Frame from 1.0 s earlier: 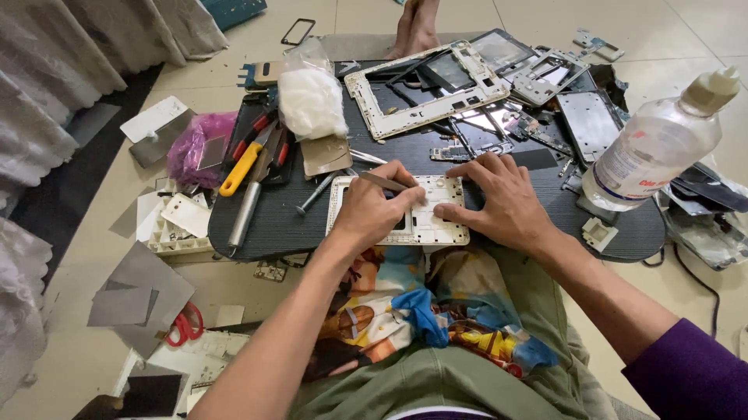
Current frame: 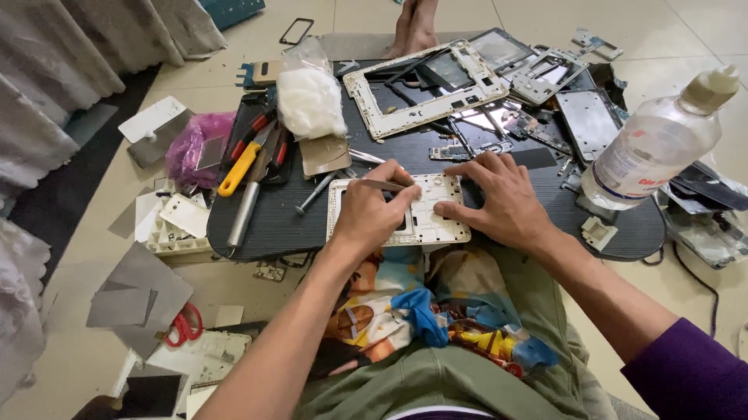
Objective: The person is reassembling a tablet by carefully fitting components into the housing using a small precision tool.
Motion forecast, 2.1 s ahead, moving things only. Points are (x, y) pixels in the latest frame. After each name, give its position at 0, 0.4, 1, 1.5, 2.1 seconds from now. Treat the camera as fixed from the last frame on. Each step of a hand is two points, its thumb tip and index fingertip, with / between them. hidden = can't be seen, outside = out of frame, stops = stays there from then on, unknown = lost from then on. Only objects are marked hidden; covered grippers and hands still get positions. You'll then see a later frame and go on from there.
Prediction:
thin metal tweezers: (383, 186) (366, 174) stops
left hand: (420, 191)/(415, 191) (409, 176)/(397, 174) stops
right hand: (435, 209)/(446, 172) (441, 198)/(450, 166) (443, 200)/(453, 177) (419, 159)/(422, 133) (415, 158)/(415, 140)

